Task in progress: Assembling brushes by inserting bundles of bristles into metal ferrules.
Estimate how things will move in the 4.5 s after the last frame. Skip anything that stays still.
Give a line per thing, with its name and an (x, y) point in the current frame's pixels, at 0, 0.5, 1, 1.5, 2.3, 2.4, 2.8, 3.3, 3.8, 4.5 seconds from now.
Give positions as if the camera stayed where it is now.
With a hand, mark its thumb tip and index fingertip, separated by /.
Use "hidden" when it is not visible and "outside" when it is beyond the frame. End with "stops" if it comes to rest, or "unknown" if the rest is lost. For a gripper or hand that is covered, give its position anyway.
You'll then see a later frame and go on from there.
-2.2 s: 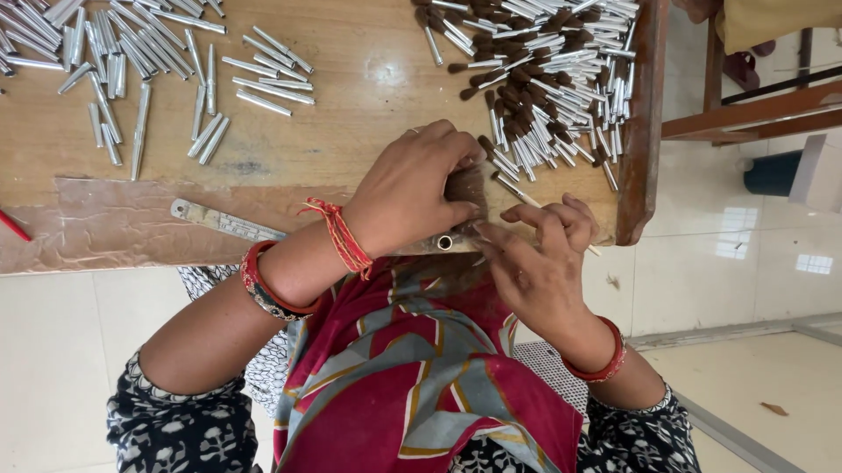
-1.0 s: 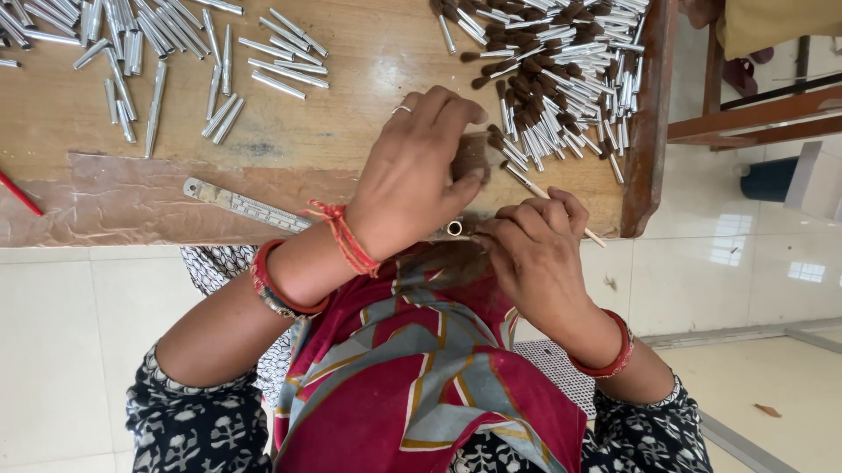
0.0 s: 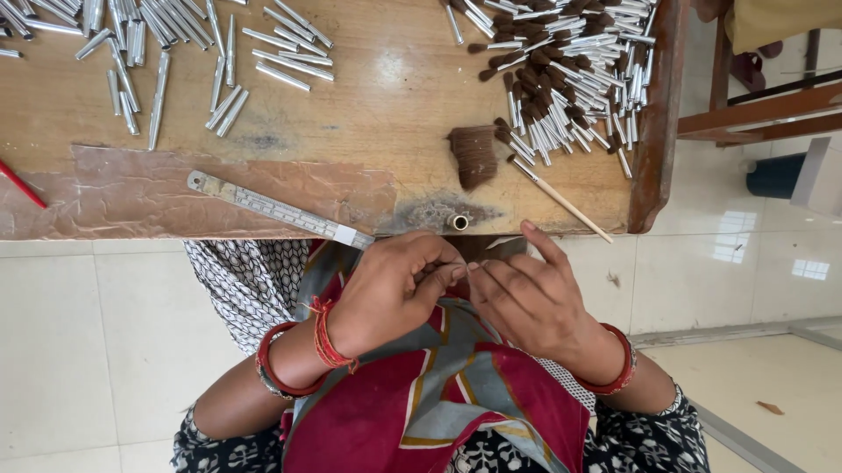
small brass shaping cup: (459, 222) (459, 222) (470, 230) (474, 232) (463, 232) (462, 230) (466, 228) (471, 229) (466, 230) (465, 216)
small tuft of brown bristles: (466, 267) (467, 273) (482, 233) (477, 232) (467, 229) (465, 227) (469, 226) (474, 227) (470, 226) (480, 263)
left hand: (452, 273)/(453, 266) (462, 279)/(463, 281) (458, 242)/(463, 220) (458, 246)/(468, 220) (443, 256)/(440, 191) (449, 257)/(438, 200) (466, 252)/(447, 230) (459, 246)/(452, 233) (459, 249)/(452, 234) (470, 267)/(480, 274)
right hand: (475, 276)/(473, 268) (478, 280)/(474, 268) (493, 236)/(491, 223) (481, 246)/(484, 207) (474, 237)/(471, 213) (474, 231)/(470, 209) (485, 238)/(474, 211) (477, 245)/(476, 209) (475, 230)/(475, 216) (497, 271)/(490, 258)

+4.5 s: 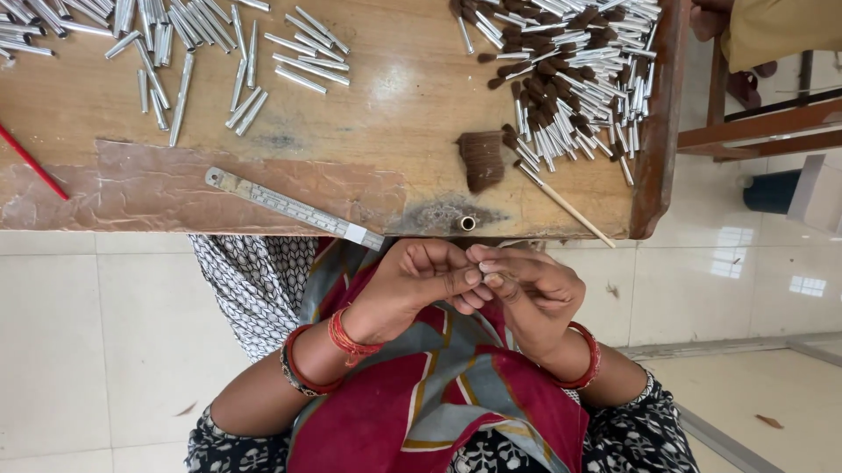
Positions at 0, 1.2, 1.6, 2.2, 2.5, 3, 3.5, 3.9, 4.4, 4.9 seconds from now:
small tuft of brown bristles: (479, 269) (453, 273) (478, 261) (473, 258) (476, 259) (474, 271) (470, 267) (472, 267) (484, 275) (486, 272)
silver metal ferrule: (253, 113) (253, 113) (250, 113) (292, 156) (365, 205) (466, 273) (463, 268) (464, 264) (468, 270) (470, 267)
silver metal ferrule: hidden hidden hidden (313, 149) (295, 105) stops
left hand: (470, 274)/(479, 280) (445, 279)/(445, 281) (252, 129)/(240, 122) (297, 165)/(291, 152) (307, 190)/(339, 133) (451, 258)/(449, 252) (446, 255)/(444, 248) (446, 255)/(444, 248) (451, 262)/(447, 254) (453, 263)/(451, 252)
right hand: (496, 277)/(489, 265) (476, 277)/(469, 264) (498, 263)/(490, 250) (490, 261)/(484, 250) (493, 266)/(489, 253) (486, 279)/(489, 264) (477, 272)/(478, 256) (480, 272)/(475, 251) (469, 281)/(479, 232) (481, 282)/(485, 252)

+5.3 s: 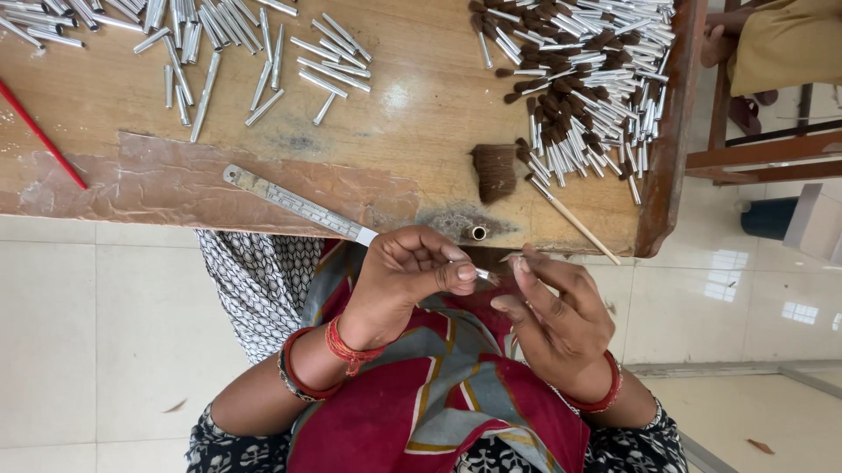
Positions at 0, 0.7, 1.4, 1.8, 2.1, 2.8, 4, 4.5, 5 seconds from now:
small tuft of brown bristles: (495, 280) (491, 269) (511, 265) (505, 265) hidden hidden hidden (373, 260) (376, 259)
silver metal ferrule: (480, 273) (478, 260) (476, 241) (478, 250) (519, 223) (494, 254) (447, 274) (366, 267) (376, 265)
left hand: (461, 270)/(456, 259) (469, 273)/(469, 253) (454, 231)/(449, 220) (466, 246)/(458, 239) (451, 230)/(451, 209) (482, 271)/(478, 256) (434, 314)/(447, 301) (345, 262)/(343, 238) (361, 264)/(350, 238)
right hand: (496, 297)/(516, 264) (483, 281)/(492, 264) (516, 271)/(518, 261) (510, 273)/(510, 259) (542, 244)/(540, 229) (491, 261)/(495, 252) (470, 277)/(471, 267) (411, 273)/(398, 255) (415, 279)/(398, 258)

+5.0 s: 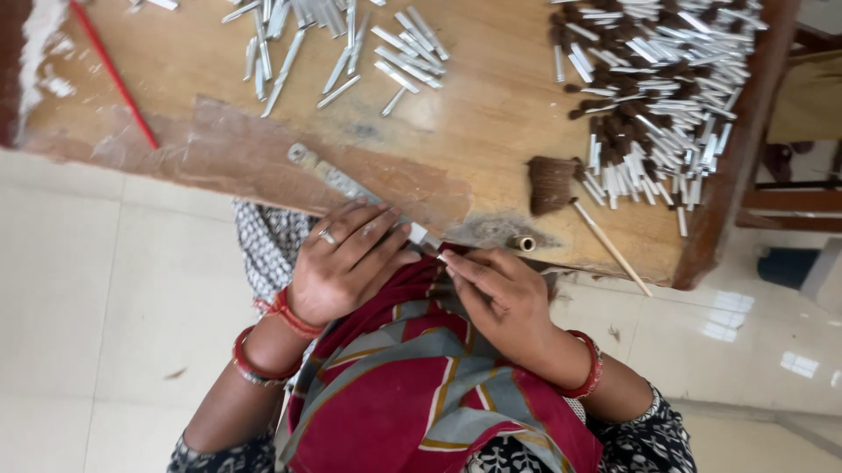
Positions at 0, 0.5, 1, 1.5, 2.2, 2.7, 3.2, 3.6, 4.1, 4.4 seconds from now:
large bundle of brown bristles: (551, 184) (556, 186) (547, 205) (552, 203) (562, 184) (584, 180) stops
small tuft of brown bristles: (435, 252) (526, 214) (631, 169) stops
silver metal ferrule: (442, 259) (642, 198) (645, 187) stops
small tuft of brown bristles: hidden hidden hidden hidden (536, 247) (533, 247) (531, 276) (543, 294) (555, 266) (546, 249)
left hand: (408, 255)/(404, 228) (550, 201)/(558, 166) (548, 209)/(559, 189) (535, 215)/(570, 162) (543, 200)/(571, 143) (520, 218)/(521, 162) (520, 286)/(524, 270) (523, 286)/(520, 288) (502, 257)/(494, 242) (521, 251)/(536, 230)
right hand: (456, 277)/(446, 254) (634, 216)/(630, 197) (576, 255)/(553, 223) (548, 254)/(551, 236) (548, 262)/(551, 250) (547, 266)/(544, 241) (544, 285)/(545, 270) (527, 302)/(545, 271) (562, 275)/(572, 265) (557, 254)/(559, 243)

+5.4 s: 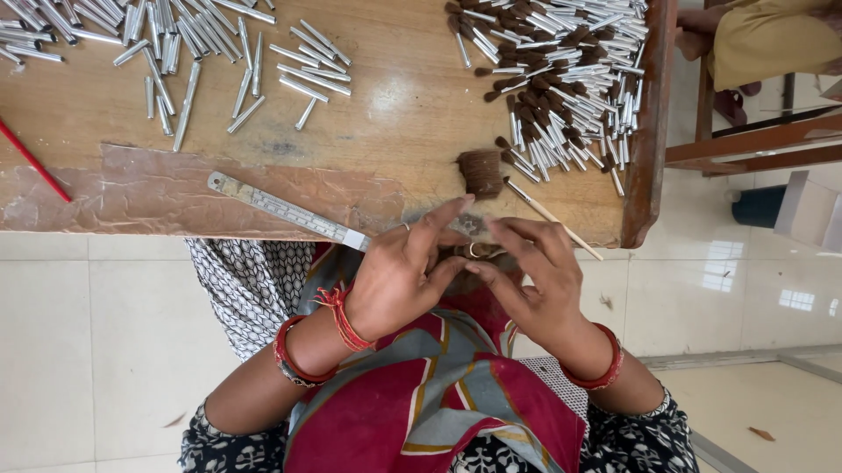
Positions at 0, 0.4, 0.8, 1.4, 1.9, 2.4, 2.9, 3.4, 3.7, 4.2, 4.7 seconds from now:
small brass shaping cup: (476, 250) (469, 237) stops
silver metal ferrule: (305, 114) (305, 114) (305, 114) (305, 114) (305, 114) (305, 114) (305, 114) (305, 114) (305, 114) (310, 101) (438, 205)
small tuft of brown bristles: (479, 250) (470, 237) (468, 236) (473, 235) (468, 236) (483, 272) (476, 274) (480, 280) (465, 281) (475, 272) (479, 267)
left hand: (457, 263)/(459, 193) (448, 254)/(448, 207) (463, 252)/(453, 226) (460, 245)/(456, 228) (457, 250)/(454, 234) (465, 274)/(476, 267) (465, 276)/(471, 281) (461, 276)/(456, 281) (463, 286)/(464, 288) (344, 137)/(341, 137) (433, 223)/(447, 193)
right hand: (476, 266)/(499, 218) (470, 247)/(476, 224) (471, 251)/(472, 227) (478, 257)/(475, 222) (470, 243)/(468, 223) (500, 265)/(494, 259) (492, 278)/(488, 268) (480, 293)/(476, 255) (478, 296)/(471, 275) (492, 273)/(488, 260) (498, 270)/(493, 259)

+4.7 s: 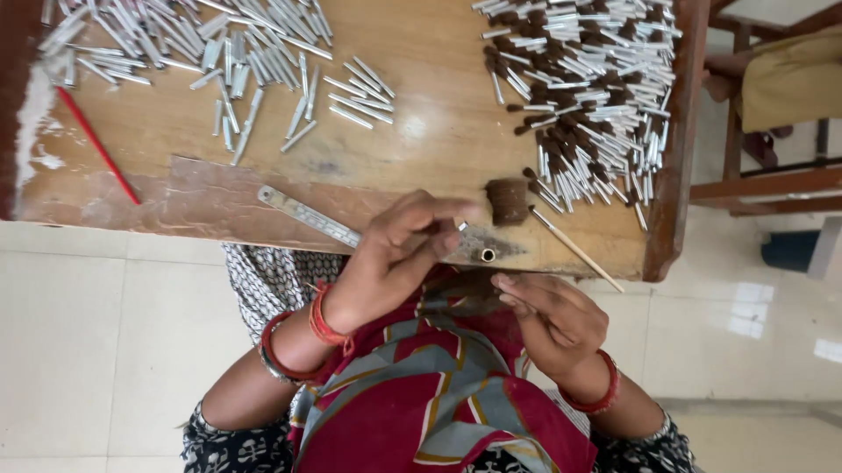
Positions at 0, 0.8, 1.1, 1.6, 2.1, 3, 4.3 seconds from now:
silver metal ferrule: (460, 226) (490, 297) (484, 288) (486, 288) (487, 288) (488, 285) (484, 257)
small tuft of brown bristles: (495, 286) (498, 298) (494, 288) (494, 292) (504, 297) (501, 289) (517, 280)
left hand: (454, 243)/(469, 216) (478, 282)/(478, 278) (469, 274)/(467, 268) (466, 277)/(465, 269) (468, 280)/(467, 270) (468, 283)/(466, 271) (461, 246)/(467, 232)
right hand: (513, 291)/(509, 280) (505, 304)/(512, 293) (499, 293)/(503, 278) (498, 300)/(498, 279) (491, 302)/(495, 263) (501, 304)/(513, 278) (525, 291)/(523, 276)

